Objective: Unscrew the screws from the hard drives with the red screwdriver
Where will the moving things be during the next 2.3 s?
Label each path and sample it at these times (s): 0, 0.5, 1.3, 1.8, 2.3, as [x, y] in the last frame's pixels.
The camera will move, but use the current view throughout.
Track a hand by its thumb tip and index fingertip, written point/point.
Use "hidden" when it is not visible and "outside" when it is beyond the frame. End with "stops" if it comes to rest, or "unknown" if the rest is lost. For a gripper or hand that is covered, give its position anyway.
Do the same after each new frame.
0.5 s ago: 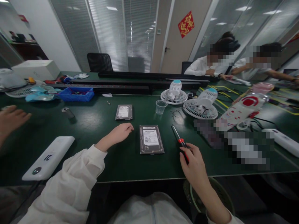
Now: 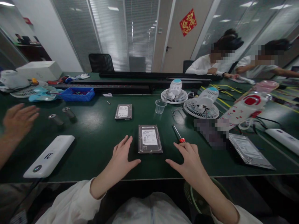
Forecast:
red and black screwdriver: [181, 139] [186, 145] stops
hard drive with square white label: [149, 139] [149, 139] [149, 139] [152, 138] [169, 143]
left hand: [136, 158]/[131, 137] [142, 156]/[138, 135] [143, 154]/[139, 131] [147, 155]/[141, 129] [162, 162]/[154, 132]
right hand: [167, 156]/[173, 142] [159, 154]/[160, 145] [155, 155]/[154, 145] [157, 155]/[159, 137] [175, 162]/[179, 141]

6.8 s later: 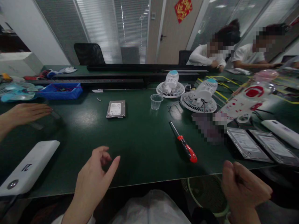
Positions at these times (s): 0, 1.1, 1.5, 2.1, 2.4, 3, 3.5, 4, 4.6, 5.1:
hard drive with rounded white label: [116, 109] [116, 109] [121, 111] [142, 149] [142, 144] [142, 140] stops
left hand: [116, 156]/[109, 150] [118, 119]/[113, 105] [122, 122]/[118, 107] [141, 166]/[134, 139] [142, 160]/[135, 133] [136, 155]/[127, 131] [122, 147]/[117, 133] [122, 146]/[117, 133] [123, 148]/[118, 135] [125, 151]/[124, 138]
right hand: [220, 161]/[232, 183] [116, 108]/[116, 106] [123, 117]/[119, 112] [160, 165]/[151, 146] [159, 158]/[151, 140] [176, 117]/[172, 117] [165, 114]/[165, 109] [166, 114]/[165, 108] [163, 110]/[165, 109] [149, 128]/[152, 130]

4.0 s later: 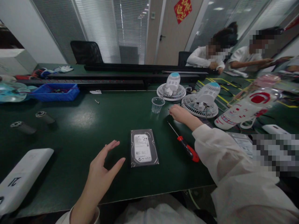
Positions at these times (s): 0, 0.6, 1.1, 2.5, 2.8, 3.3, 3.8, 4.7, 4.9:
red and black screwdriver: [184, 142] [184, 142] [184, 142] [184, 142] [184, 142] [184, 142] [184, 142] [182, 140] [189, 135]
tiny screw: hidden hidden [153, 135] [150, 130] stops
left hand: [122, 157]/[116, 141] [123, 159]/[118, 144] [125, 163]/[124, 148] [123, 163]/[124, 150] [123, 163]/[124, 150] [123, 162]/[124, 150] [124, 163]/[125, 150] [140, 175]/[145, 162] [150, 172]/[153, 157]
right hand: [167, 118]/[166, 112] [165, 114]/[166, 114] [151, 137]/[155, 138] [148, 129]/[149, 131] [148, 129]/[149, 130] [148, 129]/[149, 130] [148, 128]/[150, 130] [184, 151]/[187, 145] [192, 139]/[196, 135]

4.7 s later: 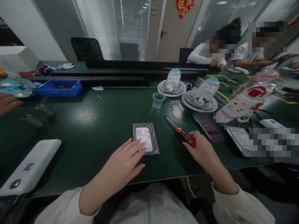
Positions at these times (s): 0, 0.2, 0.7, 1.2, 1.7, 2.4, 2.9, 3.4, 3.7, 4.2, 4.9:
red and black screwdriver: [182, 133] [189, 128] [180, 92] [164, 99] [163, 100] [162, 100] [157, 100] stops
left hand: [143, 161]/[147, 150] [152, 160]/[155, 147] [154, 158]/[154, 141] [152, 153]/[154, 141] [152, 152]/[154, 141] [152, 153]/[154, 141] [152, 152]/[154, 141] [152, 154]/[154, 141] [152, 153]/[154, 141] [152, 154]/[157, 147] [149, 153]/[157, 149]
right hand: [184, 142]/[187, 137] [191, 130]/[195, 126] [181, 90]/[197, 74] [165, 95]/[166, 82] [163, 97]/[165, 84] [163, 98]/[164, 84] [159, 94]/[150, 84] [155, 90]/[157, 88] [157, 87]/[152, 83] [156, 89]/[154, 83] [160, 91]/[153, 83]

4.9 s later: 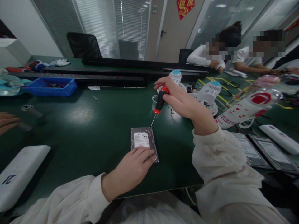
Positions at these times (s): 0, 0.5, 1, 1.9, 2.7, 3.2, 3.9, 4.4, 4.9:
right hand: [161, 96]/[154, 86] [158, 98]/[153, 89] [154, 99]/[155, 91] [152, 97]/[154, 92] [151, 98]/[151, 91] [155, 94]/[156, 91] [152, 94]/[159, 97] [151, 94]/[153, 92] [152, 100]/[153, 91]

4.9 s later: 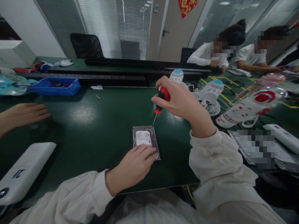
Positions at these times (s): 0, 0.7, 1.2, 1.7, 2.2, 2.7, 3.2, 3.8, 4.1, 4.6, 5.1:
right hand: [155, 98]/[156, 90] [155, 98]/[153, 92] [151, 99]/[155, 92] [152, 98]/[162, 96] [158, 94]/[152, 88] [158, 98]/[152, 83] [157, 97]/[159, 85] [157, 99]/[151, 88] [158, 95]/[156, 92] [156, 96]/[156, 91] [158, 98]/[149, 94]

